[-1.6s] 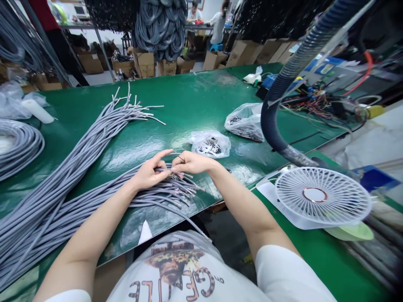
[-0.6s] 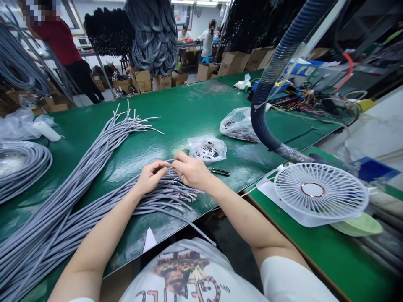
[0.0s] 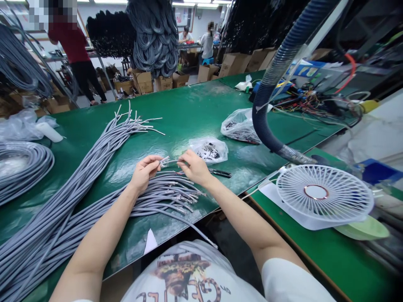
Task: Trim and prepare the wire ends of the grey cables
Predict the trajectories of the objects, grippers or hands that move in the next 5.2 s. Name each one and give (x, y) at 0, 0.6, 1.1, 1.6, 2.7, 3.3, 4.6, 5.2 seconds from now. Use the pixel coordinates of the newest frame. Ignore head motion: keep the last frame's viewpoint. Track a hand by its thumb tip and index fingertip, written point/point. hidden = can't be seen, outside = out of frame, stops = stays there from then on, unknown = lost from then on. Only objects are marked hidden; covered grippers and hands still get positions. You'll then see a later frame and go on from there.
black thread snips: (221, 174) (221, 174) (221, 174) (221, 174) (221, 174) (221, 174) (222, 174) (210, 178)
grey cable with stripped end: (161, 163) (167, 167) (163, 165) (160, 165) (156, 161) (158, 165) (167, 166) (169, 168)
left hand: (162, 163)/(164, 161) (171, 171)/(171, 165) (164, 165)/(165, 157) (164, 163)/(164, 152) (158, 160)/(160, 150) (158, 164)/(161, 160) (169, 165)/(171, 168) (170, 167)/(172, 169)
right hand: (178, 163)/(177, 165) (177, 167)/(178, 172) (172, 163)/(171, 164) (163, 165)/(162, 167) (158, 163)/(159, 165) (178, 160)/(176, 165) (223, 168)/(215, 167) (210, 189)/(196, 174)

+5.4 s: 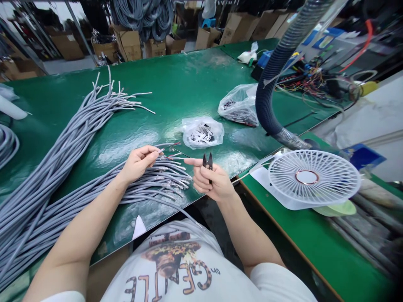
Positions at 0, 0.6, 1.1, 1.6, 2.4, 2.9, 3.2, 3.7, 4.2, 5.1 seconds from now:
black thread snips: (208, 165) (213, 177) (198, 173) (190, 173) (180, 172) (176, 165) (202, 147) (173, 161) (174, 155) (178, 148)
grey cable with stripped end: (157, 154) (159, 155) (158, 153) (158, 153) (163, 159) (163, 156) (163, 160) (164, 161) (163, 160) (159, 155)
left hand: (159, 153)/(161, 154) (159, 155)/(162, 156) (158, 153)/(161, 154) (160, 153)/(162, 154) (166, 160)/(166, 161) (165, 157)/(165, 160) (165, 162)/(166, 165) (166, 165)/(167, 168) (164, 163)/(166, 165) (159, 156)/(161, 159)
right hand: (200, 170)/(186, 160) (234, 180)/(189, 179) (198, 163)/(179, 160) (186, 167)/(175, 163) (174, 167)/(167, 168) (171, 162)/(167, 165) (195, 144)/(190, 145) (177, 166)/(172, 166) (165, 163)/(170, 166) (164, 156)/(167, 157)

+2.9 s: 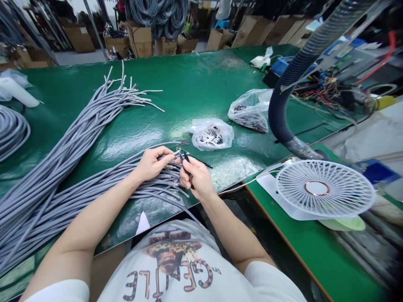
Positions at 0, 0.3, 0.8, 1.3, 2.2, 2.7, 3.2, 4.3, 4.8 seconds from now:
black thread snips: (186, 164) (216, 148) (183, 160) (185, 154) (189, 148) (187, 152) (186, 142) (184, 158) (179, 190)
grey cable with stripped end: (172, 154) (172, 158) (173, 160) (172, 159) (169, 153) (169, 153) (167, 154) (167, 165) (158, 190)
left hand: (175, 155)/(174, 158) (175, 160)/(174, 164) (174, 164)/(174, 167) (173, 161)/(174, 163) (169, 154)/(170, 157) (169, 155)/(173, 156) (168, 158)/(173, 155) (173, 172)/(169, 174) (162, 191)/(160, 193)
right hand: (182, 161)/(177, 163) (208, 145)/(202, 146) (185, 165)/(180, 165) (174, 162)/(178, 165) (174, 154)/(177, 156) (183, 156)/(176, 151) (173, 152)/(176, 154) (172, 162)/(176, 167) (175, 195)/(171, 191)

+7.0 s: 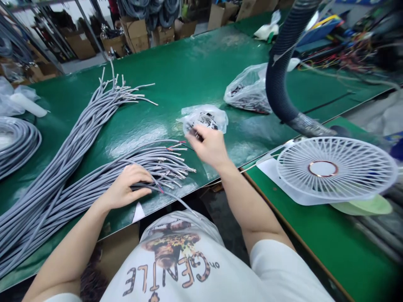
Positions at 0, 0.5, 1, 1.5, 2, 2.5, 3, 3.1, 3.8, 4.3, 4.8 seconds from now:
black thread snips: (197, 135) (226, 120) (161, 139) (163, 138) (159, 140) (159, 139) (156, 140) (154, 141) (155, 148) (153, 138) (151, 144)
grey cable with stripped end: (150, 185) (147, 162) (145, 153) (142, 152) (144, 154) (145, 152) (142, 153) (141, 154) (139, 150) (143, 153) (142, 151)
left hand: (151, 189)/(154, 182) (150, 162)/(150, 161) (150, 153)/(148, 155) (147, 154)/(146, 156) (144, 156)/(142, 149) (145, 152)/(143, 153) (132, 148)/(140, 159) (139, 153)/(138, 159) (139, 151)/(139, 140) (144, 155)/(143, 137) (142, 152)/(148, 145)
right hand: (186, 137)/(185, 138) (211, 119)/(210, 124) (147, 144)/(150, 146) (148, 144)/(149, 146) (144, 147)/(149, 148) (143, 146)/(150, 147) (140, 148)/(146, 150) (139, 149)/(145, 151) (141, 154)/(146, 157) (139, 144)/(143, 146) (150, 142)/(153, 149)

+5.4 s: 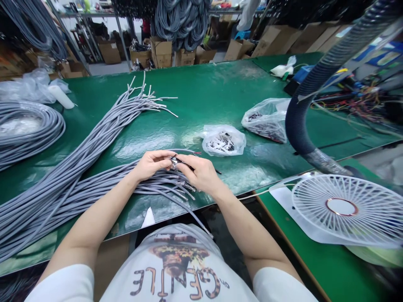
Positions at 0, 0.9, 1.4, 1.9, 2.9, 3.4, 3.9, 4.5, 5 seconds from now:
black thread snips: (183, 163) (194, 168) (198, 175) (204, 173) (230, 155) hidden (200, 160) (188, 157) (225, 153)
grey cable with stripped end: (170, 160) (185, 166) (188, 171) (184, 168) (191, 158) (189, 166) (178, 162) (171, 160) (173, 146)
left hand: (172, 163)/(175, 156) (177, 161)/(177, 165) (178, 164)/(177, 168) (177, 162)/(177, 165) (175, 160)/(179, 158) (176, 171)/(179, 171) (176, 164)/(177, 164) (175, 161)/(170, 159) (161, 145)/(158, 146)
right hand: (178, 165)/(173, 157) (179, 171)/(177, 170) (181, 175)/(178, 176) (185, 174)/(182, 168) (192, 153)/(195, 160) (203, 159)/(201, 162) (176, 161)/(174, 159) (173, 157)/(175, 161) (195, 151)/(194, 147)

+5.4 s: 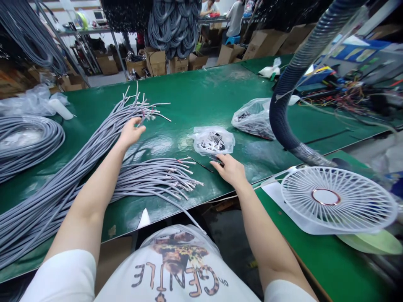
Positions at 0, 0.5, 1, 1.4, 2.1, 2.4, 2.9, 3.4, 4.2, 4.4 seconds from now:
grey cable with stripped end: (140, 122) (166, 137) stops
grey cable with stripped end: hidden (159, 159) (169, 142) (170, 146) (172, 149) (165, 138) (164, 131) (187, 156) (189, 158) (187, 155)
thin black sleeve tube: (206, 168) (206, 168) (201, 162) (202, 161) (192, 162) (187, 159) (169, 152) (177, 148) (187, 150) (189, 147)
left hand: (145, 128)/(143, 122) (145, 166)/(143, 166) (138, 153)/(135, 154) (146, 152)/(145, 151) (177, 153)/(180, 152) (167, 140)/(173, 140) (166, 134)/(172, 132) (186, 158)/(190, 160) (188, 160)/(190, 163) (186, 155)/(187, 162)
right hand: (213, 162)/(214, 158) (207, 163)/(205, 161) (200, 164)/(197, 163) (202, 165)/(199, 164) (211, 169)/(209, 167) (205, 169)/(203, 168) (192, 165)/(189, 164) (201, 167)/(195, 163) (193, 171)/(185, 168) (199, 168)/(192, 163)

